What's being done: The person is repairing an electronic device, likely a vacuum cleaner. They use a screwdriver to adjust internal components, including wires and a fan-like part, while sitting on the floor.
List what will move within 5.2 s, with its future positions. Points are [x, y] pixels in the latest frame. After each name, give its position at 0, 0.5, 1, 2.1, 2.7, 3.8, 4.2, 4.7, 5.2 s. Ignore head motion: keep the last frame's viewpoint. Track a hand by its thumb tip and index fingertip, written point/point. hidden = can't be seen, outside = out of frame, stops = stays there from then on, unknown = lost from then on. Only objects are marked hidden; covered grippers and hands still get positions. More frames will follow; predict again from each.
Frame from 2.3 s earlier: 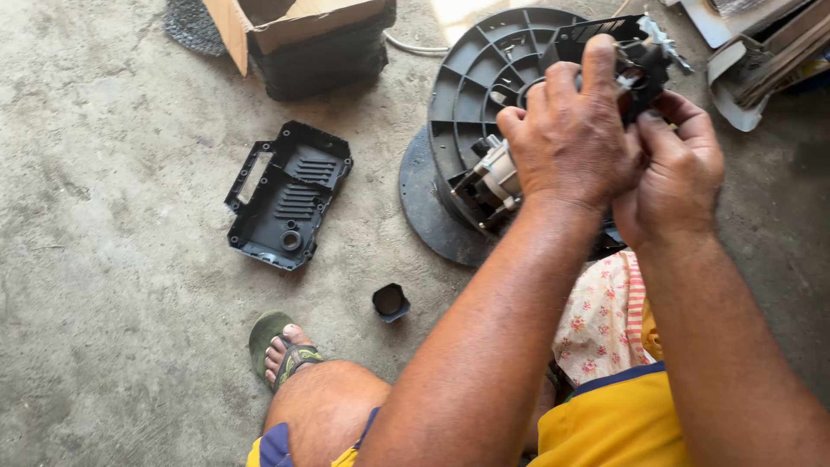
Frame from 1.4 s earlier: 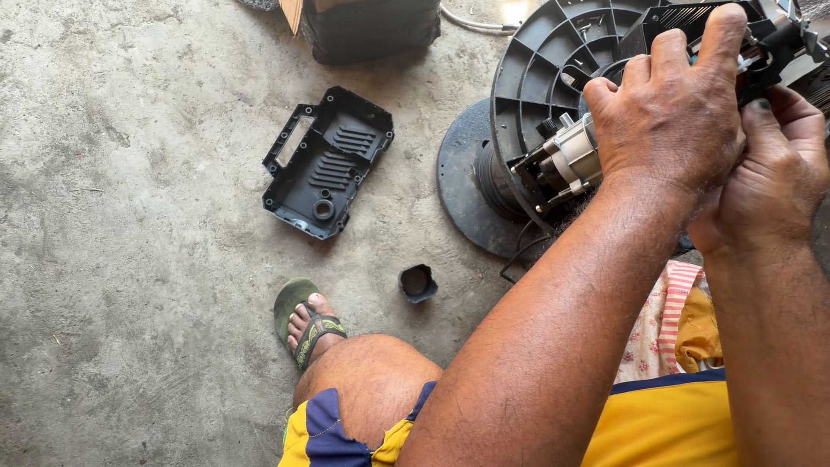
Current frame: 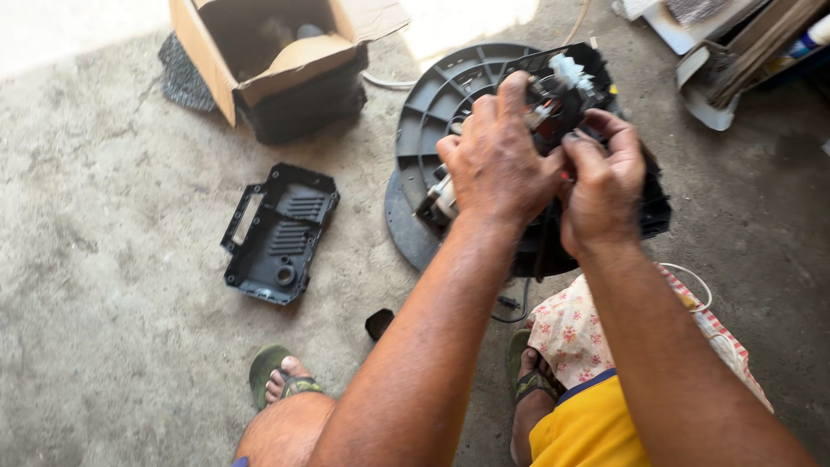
motor and pump assembly with white fan: [512, 136] [519, 145] [521, 148] [515, 152] [519, 149] [506, 160] [506, 160] [509, 160] [518, 140]
left hand: [565, 148]/[520, 77] [560, 148]/[526, 95] [558, 158]/[525, 98] [550, 163]/[527, 97] [561, 173]/[533, 97] [564, 166]/[535, 92] [565, 170]/[536, 95] [563, 170]/[534, 94] [551, 168]/[523, 94]
right hand: [575, 136]/[590, 112] [553, 138]/[585, 119] [553, 132]/[583, 124] [554, 135]/[581, 120] [584, 123]/[588, 96] [574, 121]/[562, 96] [585, 107]/[576, 107] [580, 100]/[563, 93] [605, 41]/[561, 70]

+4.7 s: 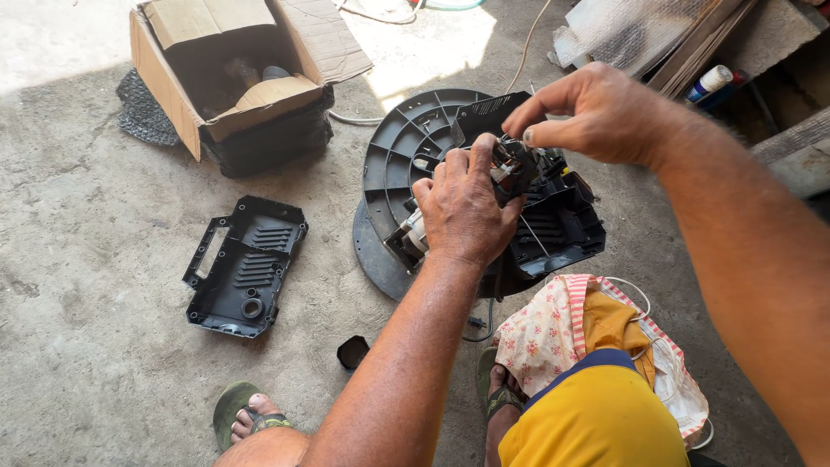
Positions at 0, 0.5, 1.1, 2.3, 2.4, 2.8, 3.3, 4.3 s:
motor and pump assembly with white fan: [473, 195] [481, 176] [478, 180] [481, 177] [478, 175] [479, 173] [479, 191] [469, 180]
left hand: [521, 202]/[492, 136] [512, 200]/[482, 136] [513, 203]/[482, 135] [510, 203]/[484, 137] [511, 202]/[483, 135] [509, 204]/[481, 136] [503, 208]/[469, 139] [500, 197]/[461, 132]
right hand: [531, 142]/[517, 135] [548, 96]/[513, 117] [510, 121]/[524, 162] [503, 110]/[523, 114] [503, 100]/[503, 137] [577, 133]/[519, 150] [546, 171]/[501, 163] [509, 188]/[497, 167]

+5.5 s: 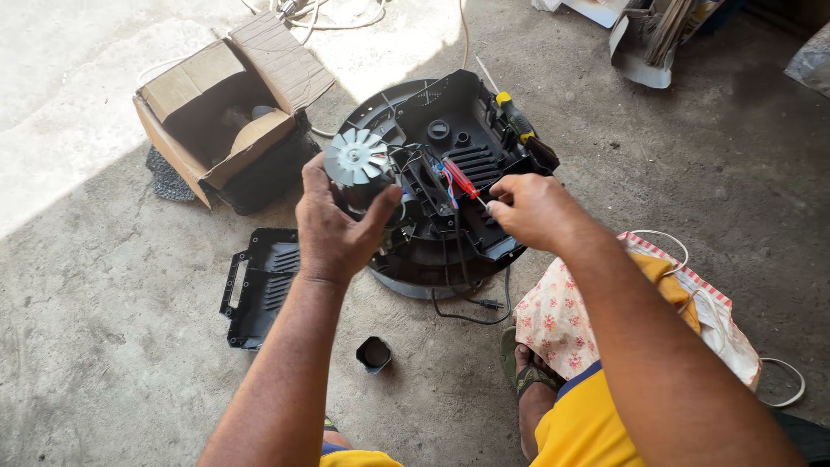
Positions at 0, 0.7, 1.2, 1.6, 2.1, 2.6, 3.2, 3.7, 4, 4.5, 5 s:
motor and pump assembly with white fan: [366, 195] [376, 246] [378, 248] [376, 256] [374, 258] stops
red-handled screwdriver: [471, 189] [485, 190] [525, 109] [508, 138] [445, 168] [405, 199] [394, 221] [387, 222] [385, 223] [384, 212] [395, 190]
left hand: [397, 189]/[342, 153] [352, 180]/[364, 202] [363, 181]/[374, 212] [356, 193]/[349, 234] [362, 214]/[354, 235] [341, 214]/[318, 191] [349, 208]/[343, 199] [345, 206]/[346, 204] [345, 208]/[347, 205] [341, 202]/[339, 197] [336, 207]/[316, 204]
right hand: [490, 208]/[495, 194] [512, 200]/[502, 197] [515, 145]/[508, 139] [465, 147]/[461, 143] [407, 171]/[401, 164] [367, 199]/[364, 192] [358, 211]/[355, 200] [349, 210]/[349, 199] [348, 211]/[346, 201] [347, 206]/[344, 200] [404, 194]/[370, 152]

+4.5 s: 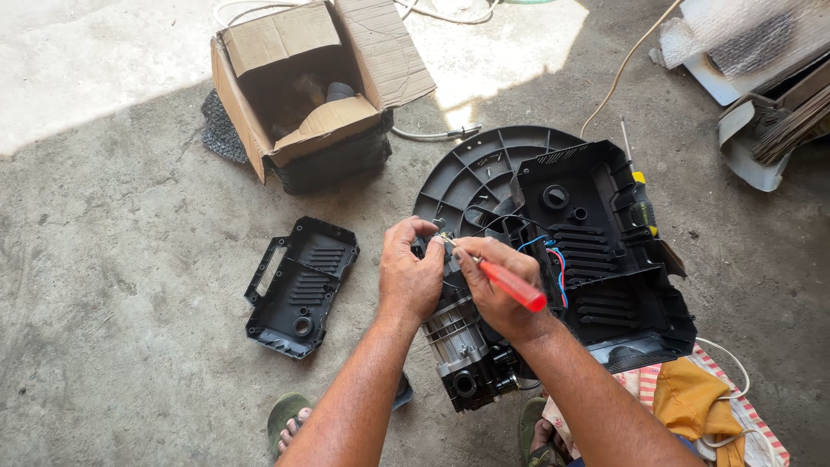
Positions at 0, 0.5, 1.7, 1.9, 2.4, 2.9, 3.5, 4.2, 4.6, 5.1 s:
red-handled screwdriver: [498, 275] [525, 258] hidden hidden hidden hidden hidden hidden hidden hidden
left hand: [440, 236]/[436, 226] [432, 239]/[401, 220] [445, 241]/[415, 229] [444, 240]/[414, 229] [443, 241]/[415, 229] [446, 241]/[416, 228] [444, 241]/[419, 229] [445, 239]/[414, 230] [445, 241]/[418, 233] [442, 242]/[411, 230]
right hand: [458, 254]/[456, 245] [538, 270]/[509, 205] [477, 256]/[456, 234] [474, 254]/[453, 232] [473, 251]/[453, 229] [483, 249]/[457, 234] [471, 250]/[455, 233] [467, 251]/[452, 235] [463, 247]/[454, 230] [464, 248]/[451, 238]

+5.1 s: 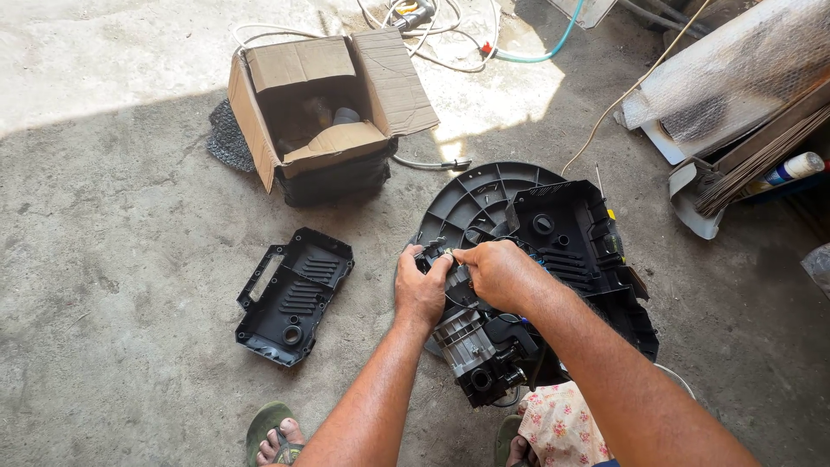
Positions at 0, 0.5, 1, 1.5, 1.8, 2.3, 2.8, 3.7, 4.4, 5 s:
right hand: [467, 262]/[453, 254] [469, 267]/[457, 251] [476, 269]/[464, 255] [476, 267]/[462, 256] [470, 268]/[456, 253] [474, 268]/[460, 248] [474, 269]/[460, 254] [478, 265]/[464, 253] [480, 252]/[455, 243] [474, 253]/[480, 244]

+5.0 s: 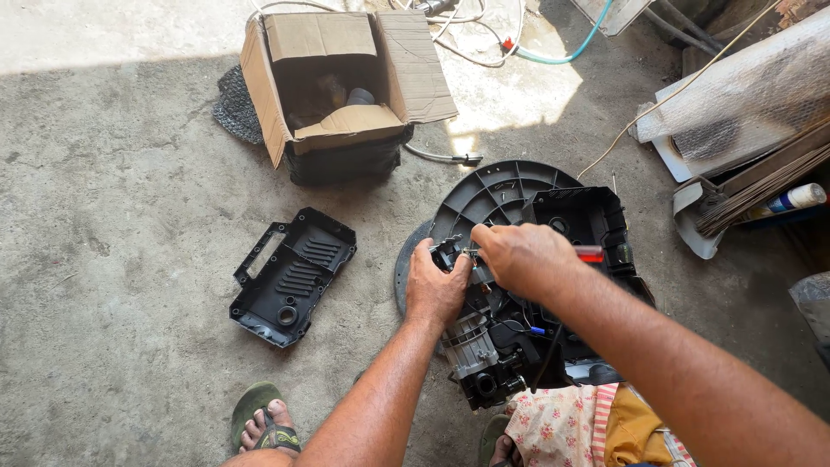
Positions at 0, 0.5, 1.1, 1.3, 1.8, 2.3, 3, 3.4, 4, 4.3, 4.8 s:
red-handled screwdriver: [551, 253] [549, 251] [551, 249] hidden hidden hidden hidden hidden [522, 242] [559, 281] [570, 232]
right hand: [484, 255]/[491, 246] [482, 253]/[485, 248] [488, 251]/[483, 245] [488, 263]/[480, 252] [484, 264]/[475, 257] [482, 260]/[475, 253] [481, 259]/[474, 252] [482, 262]/[474, 254] [498, 235]/[489, 226] [544, 237]/[523, 224] [526, 240]/[507, 245]

